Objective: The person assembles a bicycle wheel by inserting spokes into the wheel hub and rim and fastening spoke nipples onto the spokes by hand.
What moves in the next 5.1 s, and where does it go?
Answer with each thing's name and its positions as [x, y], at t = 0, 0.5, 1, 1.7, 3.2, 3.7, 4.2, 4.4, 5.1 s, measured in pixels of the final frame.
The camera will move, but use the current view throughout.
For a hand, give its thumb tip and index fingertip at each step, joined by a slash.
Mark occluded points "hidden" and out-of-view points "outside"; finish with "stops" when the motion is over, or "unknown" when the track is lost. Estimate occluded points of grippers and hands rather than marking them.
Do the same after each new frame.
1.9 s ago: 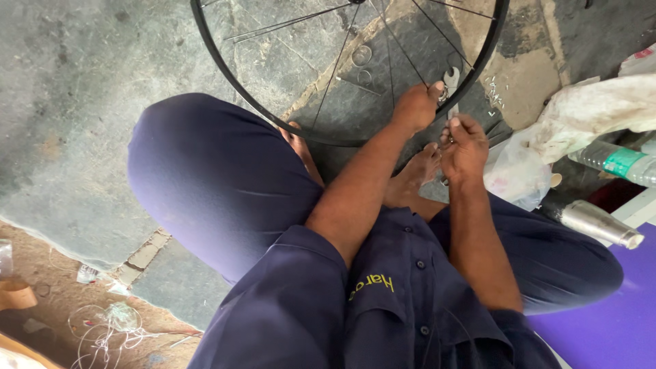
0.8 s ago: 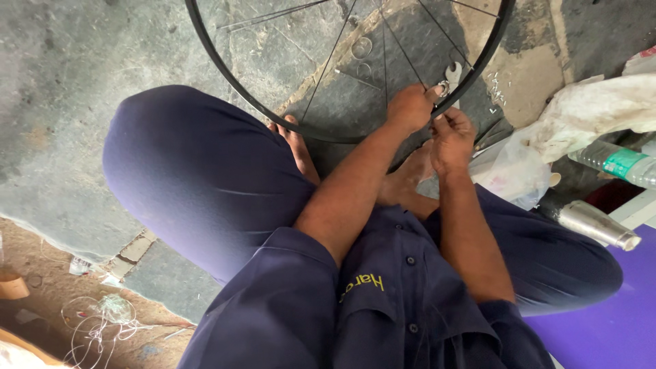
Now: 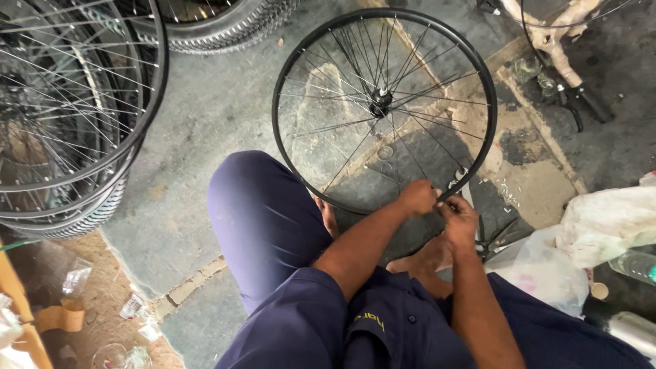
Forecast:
black spoked bicycle wheel: [382, 108] [384, 106] [382, 111] [384, 110] [380, 121] [365, 123] [362, 126] [364, 124] [370, 122]
left hand: [442, 195]/[431, 197] [436, 193]/[432, 204] [433, 193]/[429, 203] [435, 193]/[423, 199] [399, 196]/[391, 193] [419, 186]/[411, 181] [421, 184]/[413, 182] stops
right hand: [439, 203]/[441, 198] [436, 204]/[441, 197] [439, 210]/[440, 200] [453, 207]/[447, 205] [441, 201]/[442, 198] [428, 202]/[427, 198] [422, 202]/[424, 203] [422, 203]/[424, 202] [427, 203]/[432, 205]

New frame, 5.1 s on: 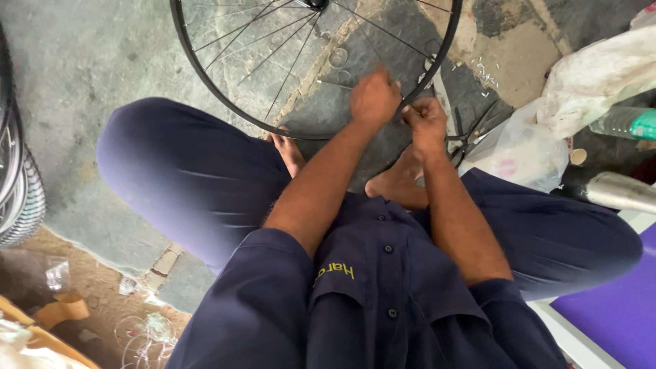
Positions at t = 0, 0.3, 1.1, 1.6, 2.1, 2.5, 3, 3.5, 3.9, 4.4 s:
black spoked bicycle wheel: [317, 15] [326, 12] [336, 14] [329, 7] outside outside outside stops
left hand: [400, 83]/[388, 77] [406, 115]/[415, 90] [405, 110]/[410, 93] [402, 113]/[405, 101] [409, 116]/[408, 98] [400, 109]/[406, 95] [398, 105]/[409, 93] [399, 107]/[403, 102] [400, 103]/[398, 98] [403, 110]/[397, 103]
right hand: [406, 104]/[413, 104] [406, 115]/[412, 112] [400, 120]/[404, 117] [395, 123]/[402, 120] [400, 118]/[402, 117] [399, 119]/[405, 112] [399, 119]/[405, 112] [405, 112]/[407, 110] stops

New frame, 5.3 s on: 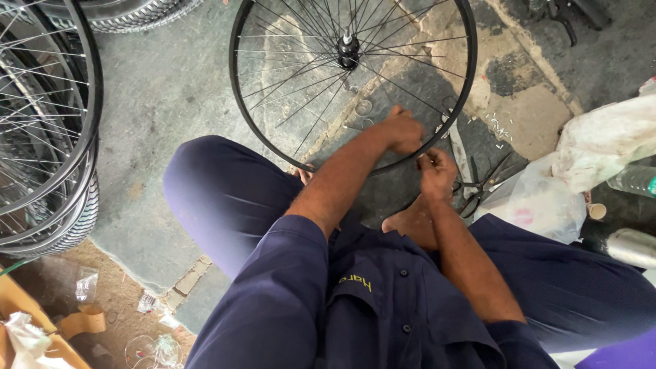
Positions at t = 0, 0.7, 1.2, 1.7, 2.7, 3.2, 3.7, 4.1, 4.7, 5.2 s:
black spoked bicycle wheel: [352, 59] [353, 61] [353, 59] [352, 59] [352, 58] [352, 59] [366, 63] [344, 66] [330, 77] [330, 83]
left hand: [417, 152]/[412, 149] [368, 112]/[357, 101] [326, 61]/[327, 54] [342, 60]/[341, 59] [330, 60]/[315, 61] [384, 135]/[381, 139] [397, 138]/[385, 134] [410, 130]/[404, 135] [414, 119]/[410, 129] [413, 120]/[409, 129]
right hand: [422, 155]/[423, 150] [429, 143]/[429, 144] [406, 150]/[407, 157] [409, 148]/[410, 156] [423, 143]/[420, 149] [417, 139]/[415, 142] [420, 147]/[423, 144] [438, 150]/[437, 143] [440, 136]/[441, 134] [437, 135]/[435, 130]

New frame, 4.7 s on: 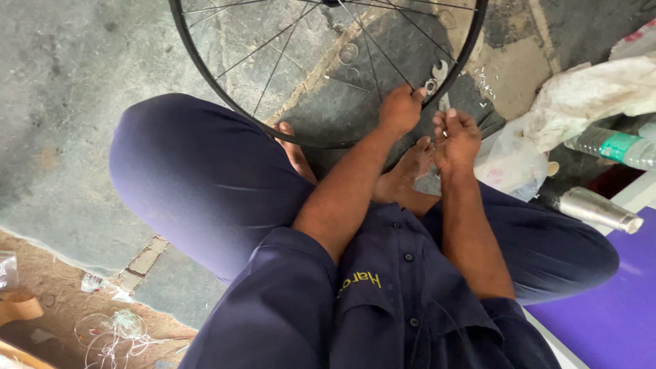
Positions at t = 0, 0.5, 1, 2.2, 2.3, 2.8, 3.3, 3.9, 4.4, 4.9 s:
black spoked bicycle wheel: [329, 15] [327, 24] [331, 25] [338, 21] [337, 19] outside outside [349, 1] [352, 10] [354, 17]
left hand: [423, 89]/[415, 98] [422, 89]/[413, 98] [423, 92]/[413, 104] [421, 99]/[412, 109] [419, 103]/[413, 108] [416, 105]/[406, 110] [408, 104]/[394, 103] [406, 106]/[393, 109] [402, 110]/[390, 113] [401, 112]/[384, 117]
right hand: [449, 113]/[449, 109] [447, 112]/[445, 106] [436, 111]/[436, 109] [423, 117]/[426, 114] [421, 117]/[427, 116] [420, 123]/[424, 117] [425, 130]/[421, 122] [427, 122]/[426, 123] [408, 129]/[407, 131] [400, 128]/[399, 132]

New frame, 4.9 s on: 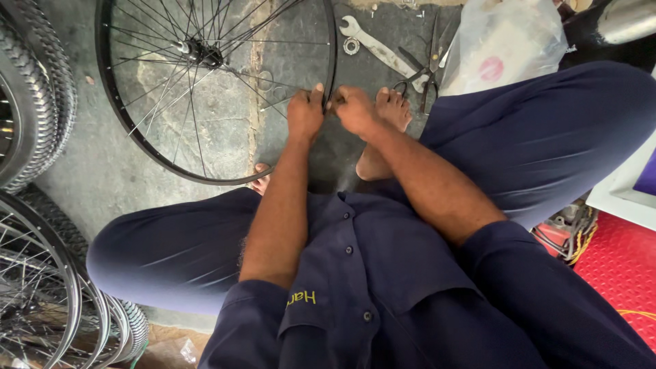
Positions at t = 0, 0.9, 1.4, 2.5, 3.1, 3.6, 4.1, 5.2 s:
black spoked bicycle wheel: [213, 62] [221, 77] [222, 88] [223, 91] [206, 81] [198, 59] stops
left hand: [320, 86]/[317, 99] [317, 92]/[312, 90] [310, 79]/[306, 80] [309, 79]/[306, 81] [300, 73]/[289, 67] [328, 90]/[322, 70] [326, 92]/[323, 74] [324, 97]/[324, 76]
right hand: [327, 102]/[332, 103] [336, 98]/[337, 92] [332, 90]/[333, 85] [329, 88]/[327, 83] [331, 84]/[333, 77] [331, 92]/[332, 85] [333, 95]/[334, 87] [336, 97]/[337, 89]

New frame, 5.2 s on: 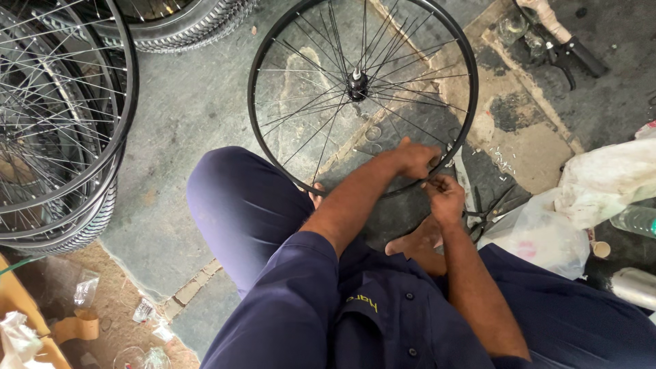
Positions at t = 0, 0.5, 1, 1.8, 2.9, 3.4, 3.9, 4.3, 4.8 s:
black spoked bicycle wheel: [361, 90] [359, 89] [360, 88] [359, 85] [359, 93] [364, 96] [338, 110] [335, 119] [338, 120]
left hand: [424, 177]/[433, 164] [424, 174]/[430, 165] [340, 102]/[335, 88] [343, 78]/[338, 78] [396, 148]/[394, 149] [407, 173]/[398, 174] [413, 159]/[412, 166] [411, 155]/[410, 163] [413, 154]/[413, 163]
right hand: [425, 184]/[429, 179] [437, 177]/[436, 177] [416, 173]/[412, 182] [413, 174]/[409, 182] [411, 169]/[421, 169] [456, 172]/[452, 171] [432, 177]/[432, 173] [433, 167]/[434, 166] [424, 168]/[424, 163]

